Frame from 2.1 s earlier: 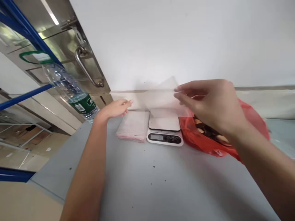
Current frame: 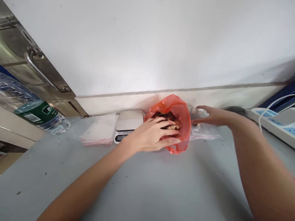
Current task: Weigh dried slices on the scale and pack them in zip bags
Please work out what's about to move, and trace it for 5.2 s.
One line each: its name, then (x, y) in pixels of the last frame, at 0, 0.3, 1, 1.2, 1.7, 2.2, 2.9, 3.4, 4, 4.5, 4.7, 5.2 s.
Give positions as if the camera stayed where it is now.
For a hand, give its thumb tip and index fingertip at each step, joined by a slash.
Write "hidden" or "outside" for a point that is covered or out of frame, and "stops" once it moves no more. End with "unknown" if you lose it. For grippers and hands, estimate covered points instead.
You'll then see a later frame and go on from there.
clear zip bag: (204, 125) (213, 124) (173, 133) (152, 116) (135, 127) (131, 132) (137, 107) (150, 102) (148, 87) (137, 109) (133, 105) (121, 102)
left hand: (177, 140)/(179, 134) (174, 136)/(171, 133) (165, 112)/(162, 114) (141, 99)/(138, 103) (146, 126)/(138, 129) (137, 128)/(133, 134) (130, 93)/(132, 91) (141, 92)/(142, 92) (137, 81)/(145, 78) (136, 91)/(129, 104) (130, 88)/(127, 100) (113, 86)/(118, 95)

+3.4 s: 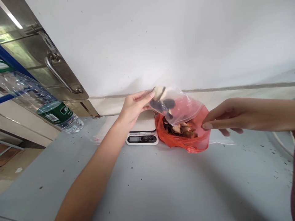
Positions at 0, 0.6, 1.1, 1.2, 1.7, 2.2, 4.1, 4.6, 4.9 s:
clear zip bag: (174, 103) (178, 88) (162, 110) (159, 106) (145, 103) (112, 108) (112, 130) stops
clear zip bag: (220, 137) (220, 137) (220, 137) (220, 137) (220, 137) (220, 137) (220, 137) (230, 127) (237, 120)
left hand: (158, 92)/(157, 92) (155, 81)/(163, 78) (152, 92)/(145, 105) (145, 89)/(142, 100) (128, 86)/(132, 96) (103, 113)/(107, 110) (180, 123)/(184, 123) (187, 130)/(186, 133) (183, 125)/(183, 130)

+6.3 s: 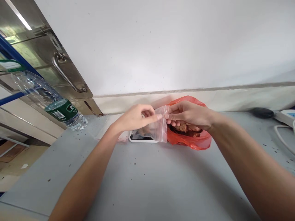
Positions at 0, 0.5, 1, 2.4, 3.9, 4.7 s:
clear zip bag: (151, 126) (149, 126) (155, 121) (174, 99) (183, 91) (118, 104)
left hand: (160, 119)/(153, 122) (154, 123)/(151, 129) (155, 112)/(153, 117) (159, 93)/(159, 93) (155, 77)/(155, 80) (105, 115)/(101, 120)
right hand: (157, 124)/(176, 122) (153, 122)/(169, 123) (168, 115)/(163, 116) (199, 110)/(208, 112) (194, 92)/(206, 98) (128, 101)/(125, 103)

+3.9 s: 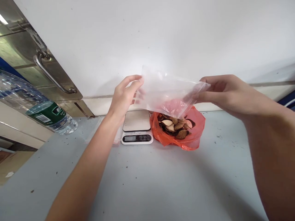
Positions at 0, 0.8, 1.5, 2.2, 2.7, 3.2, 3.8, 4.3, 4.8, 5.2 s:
clear zip bag: (170, 94) (107, 106) (103, 130) stops
red plastic bag of dried slices: (177, 125) (177, 125) (177, 125) (177, 125) (176, 126) (178, 124) (177, 119) (175, 123) stops
left hand: (144, 79)/(144, 82) (96, 118)/(92, 123) (101, 129)/(107, 116) (116, 125)/(117, 114) (154, 135)/(158, 132) (157, 129)/(162, 135) (153, 131)/(159, 136) (140, 126)/(140, 127) (130, 136)/(128, 137) (129, 136)/(129, 137)
right hand: (182, 94)/(194, 100) (117, 104)/(114, 106) (106, 146)/(107, 149) (119, 146)/(115, 145) unknown

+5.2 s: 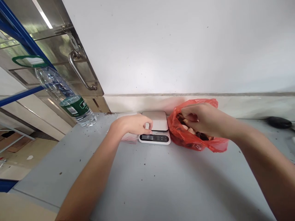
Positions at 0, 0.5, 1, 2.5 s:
left hand: (149, 133)/(147, 134) (151, 135)/(149, 135) (152, 136)/(149, 136) (154, 138)/(149, 138)
right hand: (191, 127)/(197, 120) (187, 124)/(192, 129) (190, 126)/(191, 129) (205, 127)/(199, 131)

